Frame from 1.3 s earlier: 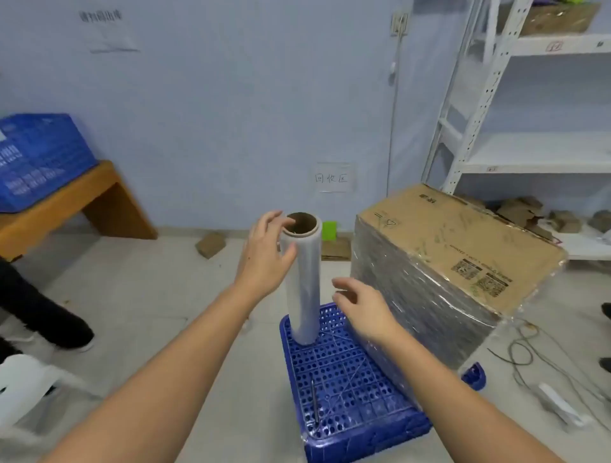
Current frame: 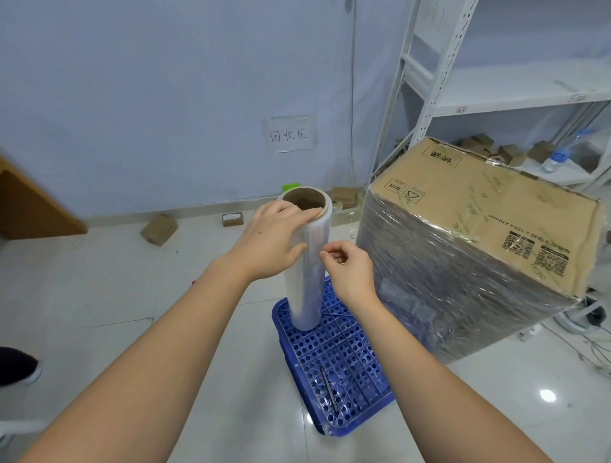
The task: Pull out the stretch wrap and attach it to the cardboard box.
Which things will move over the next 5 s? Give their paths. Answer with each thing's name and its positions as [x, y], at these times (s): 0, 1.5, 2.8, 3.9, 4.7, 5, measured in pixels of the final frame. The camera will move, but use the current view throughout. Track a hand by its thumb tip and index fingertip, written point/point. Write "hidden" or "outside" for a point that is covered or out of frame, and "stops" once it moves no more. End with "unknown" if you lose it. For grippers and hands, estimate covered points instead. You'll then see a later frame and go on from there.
roll of clear stretch wrap: [305, 263] [298, 246] [289, 248] [295, 244] [322, 260] [320, 252]
left hand: [307, 240]/[317, 209] [300, 224]/[285, 206] [293, 214]/[286, 184] [298, 210]/[293, 179] [338, 240]/[358, 197] [335, 223]/[359, 183]
right hand: [324, 253]/[323, 252] [317, 257]/[315, 256] [321, 292]/[322, 296] [311, 309]/[317, 299] [337, 251]/[340, 251] [346, 242]/[353, 231]

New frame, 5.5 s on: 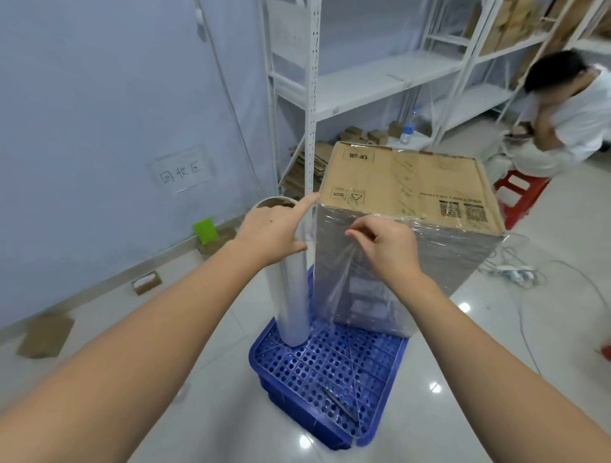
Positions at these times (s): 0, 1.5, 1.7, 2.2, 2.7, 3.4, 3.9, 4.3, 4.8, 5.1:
roll of clear stretch wrap: [288, 279] [304, 274] [303, 274] [288, 262] [282, 252] [273, 231] [284, 228] [281, 241] stops
left hand: [309, 238]/[316, 186] [337, 216]/[326, 186] [335, 234]/[331, 183] [280, 252]/[275, 225] [276, 246]/[282, 220] [289, 219]/[285, 191] [288, 220]/[293, 183] [324, 223]/[341, 188] stops
right hand: [347, 234]/[351, 231] [348, 231]/[365, 213] [357, 222]/[369, 215] [339, 233]/[354, 199] [336, 240]/[353, 195] [337, 240]/[353, 197] [335, 240]/[352, 196] [330, 234]/[353, 191] [298, 293]/[308, 304] [310, 298]/[309, 310]

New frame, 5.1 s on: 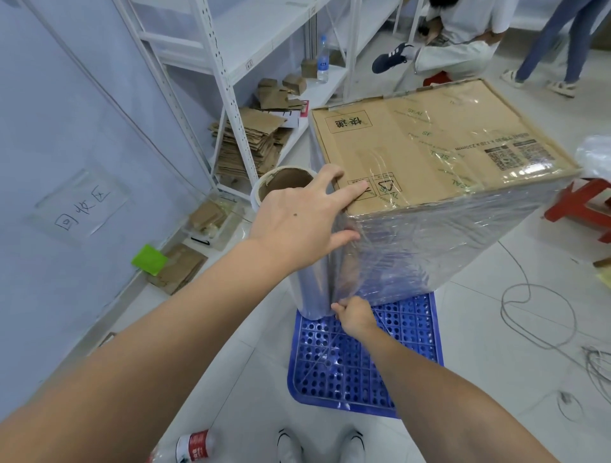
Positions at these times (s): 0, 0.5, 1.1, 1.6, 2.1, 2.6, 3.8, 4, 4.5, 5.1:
roll of clear stretch wrap: [309, 273] [309, 253] [302, 258] [297, 281] [305, 298] [322, 284] [322, 291] stops
left hand: [362, 232]/[362, 178] [374, 228]/[377, 162] [316, 244]/[350, 175] [312, 258]/[373, 193] [329, 265]/[374, 186] [333, 255]/[359, 205] [362, 236]/[355, 215] [366, 233]/[357, 212] stops
right hand: [335, 304]/[341, 318] [346, 305]/[352, 322] [341, 310]/[344, 321] [339, 316]/[346, 332] [369, 334]/[382, 350] [400, 308]/[397, 316] [385, 271]/[392, 260] [400, 247]/[400, 246] [413, 235]/[415, 233] [416, 223]/[441, 186]

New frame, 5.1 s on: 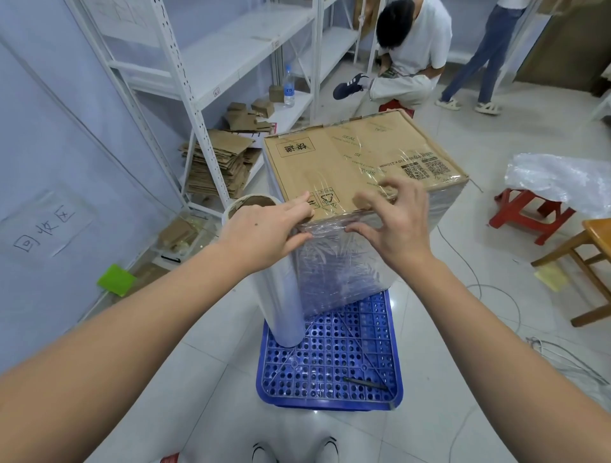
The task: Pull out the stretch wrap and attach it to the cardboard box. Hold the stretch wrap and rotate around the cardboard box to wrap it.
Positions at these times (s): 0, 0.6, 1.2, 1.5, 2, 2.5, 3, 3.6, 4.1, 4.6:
roll of clear stretch wrap: [278, 284] [271, 287] [243, 268] [239, 279] [246, 274] [225, 262] [225, 234] [216, 257] [200, 288] [236, 268]
large plastic-wrapped cardboard box: [355, 203] [355, 203] [328, 197] [331, 196] [329, 200] [313, 196] [318, 192] [323, 210] [330, 223] [320, 201]
left hand: [309, 235]/[303, 216] [298, 243]/[310, 206] [239, 259]/[240, 231] [260, 272]/[265, 244] [272, 264]/[265, 237] [242, 259]/[301, 191] [270, 183]/[317, 169] [284, 198]/[328, 179] [297, 229]/[334, 184] [256, 214]/[315, 211]
right hand: [347, 225]/[364, 195] [316, 246]/[317, 205] [303, 245]/[304, 189] [313, 241]/[308, 194] [313, 257]/[314, 204] [253, 237]/[267, 217] [222, 213]/[239, 229] [222, 257]/[227, 266] [212, 255]/[232, 278] [265, 242]/[258, 281]

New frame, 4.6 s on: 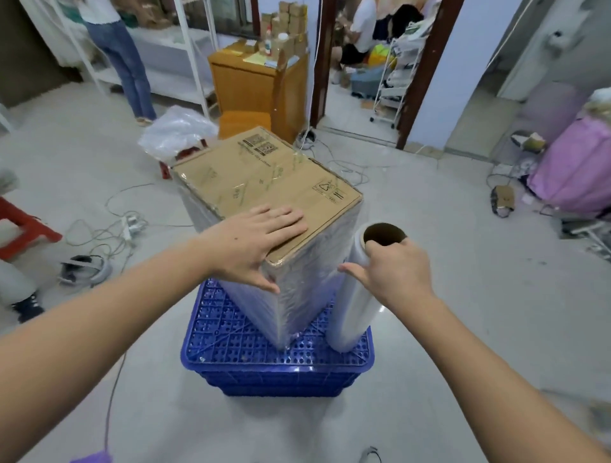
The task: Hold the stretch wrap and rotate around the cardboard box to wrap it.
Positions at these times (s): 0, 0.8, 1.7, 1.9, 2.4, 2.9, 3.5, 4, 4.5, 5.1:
roll of clear stretch wrap: [358, 294] [348, 310] [336, 305] [328, 302] [310, 310] [275, 318] [258, 309] [227, 307] [227, 306] [221, 308]
large plastic-wrapped cardboard box: [272, 229] [274, 226] [265, 221] [260, 219] [259, 220] [264, 220] [266, 218] [263, 219] [262, 216] [242, 211]
left hand: [284, 289]/[306, 218] [330, 278]/[332, 215] [311, 265]/[339, 213] [307, 265]/[335, 214] [310, 264]/[339, 214] [322, 258]/[347, 211] [323, 257]/[347, 210] [322, 259]/[347, 211] [321, 261]/[347, 213] [220, 223]/[275, 197]
right hand: [338, 262]/[375, 264] [352, 306]/[384, 299] [335, 275]/[362, 271] [319, 264]/[365, 285] [320, 297]/[355, 314] [279, 317]/[306, 322] [233, 305]/[275, 295] [216, 277]/[253, 298] [250, 282]/[253, 308] [235, 260]/[257, 307]

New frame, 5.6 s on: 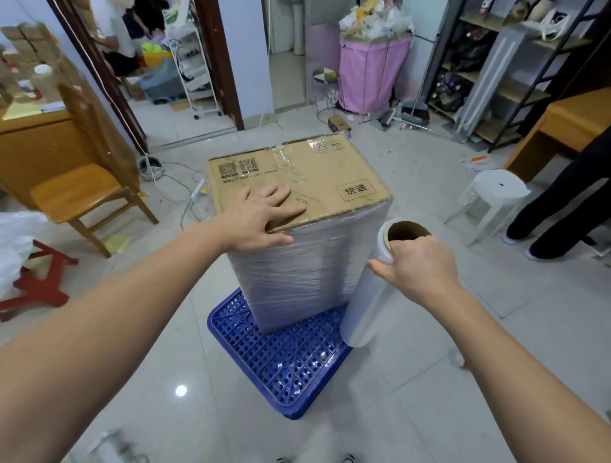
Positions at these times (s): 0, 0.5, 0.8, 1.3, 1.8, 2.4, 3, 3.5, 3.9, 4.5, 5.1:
roll of clear stretch wrap: [374, 288] [331, 314] [322, 319] [296, 322] [262, 331] [255, 331] [265, 345] [243, 347] [250, 353] [236, 349] [204, 341]
large plastic-wrapped cardboard box: [298, 224] [305, 224] [304, 223] [291, 225] [275, 224] [258, 227] [269, 228] [277, 235] [279, 234] [267, 229] [255, 220]
left hand: [294, 235]/[305, 201] [307, 236]/[316, 205] [307, 237]/[316, 206] [308, 238]/[315, 206] [309, 241]/[314, 209] [226, 279]/[277, 223] [258, 267]/[289, 223] [265, 273]/[294, 232] stops
right hand: [367, 257]/[406, 264] [329, 321]/[359, 317] [320, 327]/[350, 316] [274, 316]/[303, 315] [244, 310]/[275, 324] [244, 311]/[278, 325] [268, 349]/[284, 353] [242, 354]/[263, 359] [247, 365]/[265, 362] [236, 347]/[247, 349] [208, 322]/[221, 336]

